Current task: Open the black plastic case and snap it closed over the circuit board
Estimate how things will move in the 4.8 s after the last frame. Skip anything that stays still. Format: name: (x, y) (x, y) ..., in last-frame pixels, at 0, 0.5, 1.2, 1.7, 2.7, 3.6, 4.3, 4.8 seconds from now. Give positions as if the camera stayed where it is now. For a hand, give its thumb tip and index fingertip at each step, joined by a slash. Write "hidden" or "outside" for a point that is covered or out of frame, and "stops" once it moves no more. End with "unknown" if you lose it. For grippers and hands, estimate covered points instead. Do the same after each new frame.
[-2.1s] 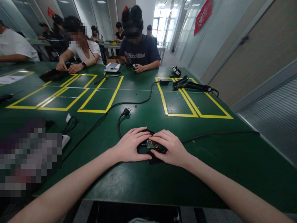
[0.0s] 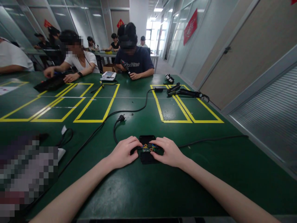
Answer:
green circuit board with black power cord: (148, 149) (148, 146) (150, 153) stops
left hand: (135, 151)/(142, 149) (135, 147)/(139, 146) (139, 154)/(135, 153) (143, 166)/(143, 151) (140, 144)/(137, 148) (147, 166)/(144, 135) (144, 162)/(146, 136) (144, 162)/(146, 136)
right hand: (152, 152)/(149, 146) (152, 154)/(149, 137) (158, 150)/(160, 152) (158, 155)/(161, 156) (157, 147)/(159, 151) (155, 140)/(152, 139) (155, 141)/(153, 139) (156, 142)/(153, 141)

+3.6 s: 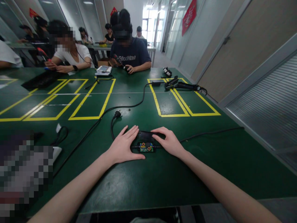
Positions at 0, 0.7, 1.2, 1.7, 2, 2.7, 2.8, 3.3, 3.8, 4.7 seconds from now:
black plastic case lid: (145, 136) (146, 138) (146, 138) (145, 138) (146, 145) (147, 144) (147, 144) (148, 144) (153, 139) (147, 142)
black plastic case base: (147, 151) (147, 151) (147, 151) (147, 151) (147, 151) (147, 148) (147, 149) (147, 149) (152, 145) (147, 146)
left hand: (145, 160)/(141, 130) (142, 157)/(143, 131) (142, 156)/(143, 131) (142, 156)/(144, 137) (142, 155)/(142, 141) (145, 149)/(147, 141) (145, 149)/(146, 141) (144, 149)/(149, 139) (142, 144)/(152, 142) (146, 148)/(146, 137)
right hand: (152, 135)/(150, 133) (152, 136)/(150, 134) (153, 136)/(150, 136) (153, 136)/(151, 137) (151, 145)/(152, 147) (149, 148)/(145, 143) (149, 148)/(144, 140) (150, 148)/(146, 142) (151, 141)/(145, 136) (150, 147)/(145, 141)

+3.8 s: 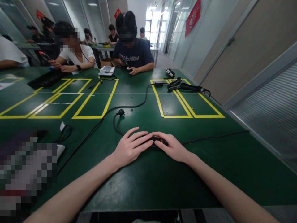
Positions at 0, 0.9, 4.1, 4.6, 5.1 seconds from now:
green circuit board with black power cord: hidden hidden (217, 121) (202, 122) (186, 123)
black plastic case lid: (155, 140) (150, 142) (217, 115) (215, 116) (183, 118)
black plastic case base: (155, 146) (150, 147) (216, 126) (216, 126) (184, 129)
left hand: (144, 145)/(155, 143) (148, 148)/(148, 138) (145, 150)/(147, 150) stops
right hand: (153, 142)/(148, 137) (152, 148)/(147, 141) (217, 120)/(218, 119) (216, 118)/(227, 111) (182, 127)/(183, 122)

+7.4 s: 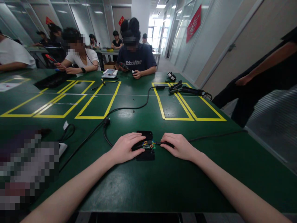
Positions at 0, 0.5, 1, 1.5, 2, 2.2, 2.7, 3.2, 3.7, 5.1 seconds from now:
green circuit board with black power cord: (148, 146) (146, 144) (145, 144) (146, 145) (145, 144) (146, 144) (145, 144) (144, 141) (145, 141) (147, 140)
black plastic case base: (146, 156) (146, 156) (146, 156) (146, 156) (146, 156) (146, 156) (146, 156) (144, 156) (146, 152) (146, 150)
left hand: (144, 150)/(147, 139) (139, 144)/(140, 140) (131, 147)/(132, 147) (134, 144)/(135, 145) (135, 141)/(131, 146) (138, 139)/(132, 145) (136, 141)/(131, 144) (137, 151)/(136, 136) (138, 148)/(137, 135) (134, 133)/(124, 142)
right hand: (161, 144)/(161, 146) (157, 143)/(156, 143) (156, 143)/(157, 145) (155, 146)/(159, 147) (157, 143)/(162, 147) (157, 143)/(161, 147) (154, 143)/(155, 141) (151, 152)/(148, 134) (152, 146)/(149, 134) (159, 133)/(171, 142)

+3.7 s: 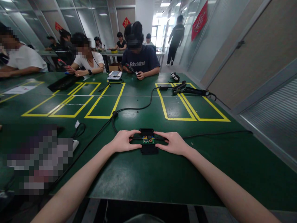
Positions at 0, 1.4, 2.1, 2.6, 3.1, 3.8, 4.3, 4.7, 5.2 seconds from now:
left hand: (141, 146)/(141, 134) (138, 132)/(129, 141) (137, 134)/(129, 143) (137, 133)/(128, 142) (137, 136)/(132, 145) (139, 135)/(138, 133) (142, 140)/(144, 132) (142, 141)/(145, 138) (139, 135)/(144, 128)
right hand: (155, 145)/(152, 133) (161, 132)/(173, 141) (158, 139)/(171, 146) (159, 140)/(158, 145) (159, 141)/(157, 145) (157, 137)/(158, 138) (155, 141)/(149, 134) (157, 139)/(152, 140) (157, 138)/(155, 134)

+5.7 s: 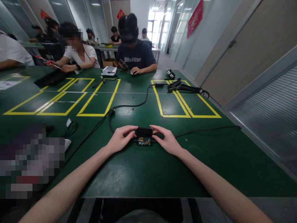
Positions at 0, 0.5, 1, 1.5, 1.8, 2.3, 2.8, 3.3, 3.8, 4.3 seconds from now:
black plastic case lid: (144, 133) (143, 136) (144, 137) (144, 138) (144, 140) (145, 139) stops
left hand: (134, 132)/(139, 129) (136, 133)/(138, 135) (139, 146)/(141, 133) (138, 147)/(141, 136) (138, 147)/(140, 139) (141, 145)/(143, 137) (143, 144)/(144, 136) (143, 144)/(146, 135) (145, 146)/(146, 136) (146, 141)/(141, 139)
right hand: (153, 136)/(148, 126) (152, 139)/(147, 138) (151, 139)/(151, 138) (152, 141)/(150, 138) (152, 145)/(149, 140) (148, 146)/(145, 139) (147, 145)/(142, 138) (148, 145)/(143, 136) (148, 142)/(144, 138) (151, 140)/(145, 135)

